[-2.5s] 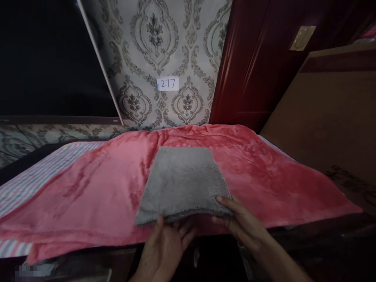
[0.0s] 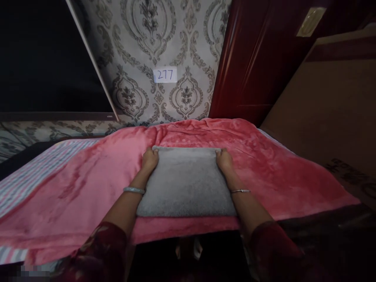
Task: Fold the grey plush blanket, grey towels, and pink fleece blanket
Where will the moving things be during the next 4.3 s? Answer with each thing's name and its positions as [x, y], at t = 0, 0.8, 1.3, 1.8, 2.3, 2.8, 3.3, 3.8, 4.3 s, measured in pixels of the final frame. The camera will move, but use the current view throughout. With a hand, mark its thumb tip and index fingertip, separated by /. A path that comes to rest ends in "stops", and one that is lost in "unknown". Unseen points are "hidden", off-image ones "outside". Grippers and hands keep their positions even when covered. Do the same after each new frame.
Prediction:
right hand: [217, 152]/[218, 152] [223, 157]/[223, 163] [221, 165]/[223, 166] [222, 173]/[224, 173] [223, 175]/[227, 171] [226, 179]/[230, 166] [198, 175]/[198, 162] [198, 176]/[197, 163] [200, 160]/[201, 150]

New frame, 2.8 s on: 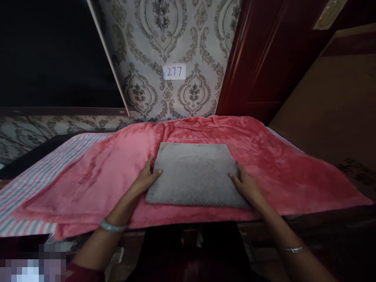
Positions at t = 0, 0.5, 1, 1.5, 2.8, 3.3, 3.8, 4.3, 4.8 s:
left hand: [161, 170]/[155, 157] [196, 171]/[191, 156] [193, 172]/[186, 156] [179, 152]/[174, 142] [221, 188]/[216, 170] [182, 188]/[175, 171] [185, 182]/[184, 170] [233, 196]/[227, 176] [182, 188]/[175, 171]
right hand: [231, 173]/[236, 162] [204, 168]/[204, 156] [204, 169]/[203, 158] [206, 155]/[208, 145] [224, 173]/[217, 162] [223, 178]/[217, 167] [229, 176]/[223, 164] [236, 187]/[226, 173] [237, 186]/[227, 174]

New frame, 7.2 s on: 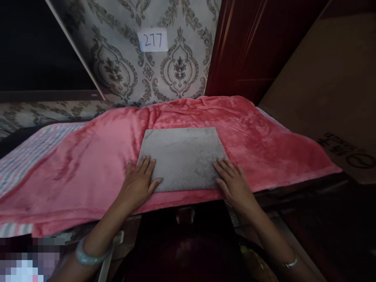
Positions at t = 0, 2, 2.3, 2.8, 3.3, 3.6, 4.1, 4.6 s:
folded grey towel: [183, 157] [181, 158] [182, 159] [183, 159] [191, 151] [187, 163] stops
left hand: [161, 176]/[157, 160] [144, 149]/[139, 144] [148, 149]/[142, 142] [147, 146]/[142, 135] [153, 124]/[150, 109] [157, 138]/[157, 130] [157, 135]/[158, 137] [156, 136]/[157, 135]

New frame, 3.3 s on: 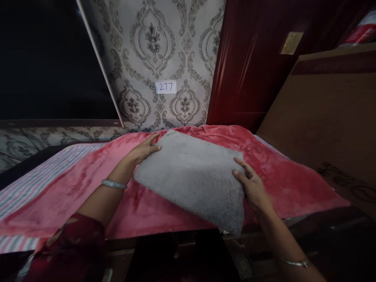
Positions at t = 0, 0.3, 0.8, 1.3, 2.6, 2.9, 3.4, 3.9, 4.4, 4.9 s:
folded grey towel: [193, 174] [190, 186] stops
left hand: [163, 149]/[161, 136] [164, 160]/[165, 153] [165, 157]/[165, 159] [163, 158]/[164, 157] [173, 157]/[172, 150] [177, 188]/[180, 172] [161, 179]/[161, 165] [191, 165]/[191, 154] [185, 156]/[184, 150] [178, 149]/[176, 143]
right hand: [231, 171]/[233, 160] [224, 185]/[223, 175] [209, 177]/[211, 163] unknown

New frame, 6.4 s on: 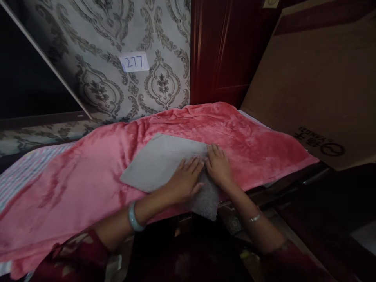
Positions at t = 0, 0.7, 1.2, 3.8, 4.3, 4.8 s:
folded grey towel: [176, 167] [176, 167] [176, 167] [171, 189] [322, 210] hidden
left hand: [198, 176]/[200, 160] [156, 174]/[157, 161] [123, 185]/[118, 177] unknown
right hand: [207, 158]/[207, 148] [203, 177]/[198, 164] [203, 176]/[197, 164] [223, 191]/[208, 188] unknown

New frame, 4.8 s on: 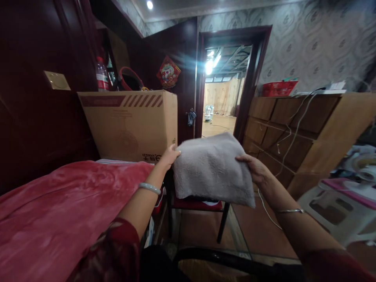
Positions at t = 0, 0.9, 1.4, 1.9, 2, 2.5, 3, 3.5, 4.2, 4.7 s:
folded grey towel: [213, 168] [207, 171] [208, 172] [207, 172] [207, 172] [203, 172] [203, 172] [203, 172] [203, 172] hidden
left hand: [181, 150]/[180, 142] [177, 149]/[181, 145] [178, 150]/[182, 145] [179, 149]/[183, 145] [178, 149]/[183, 145] [203, 171]/[201, 149] [201, 173]/[199, 149] [146, 201]/[149, 178] outside outside

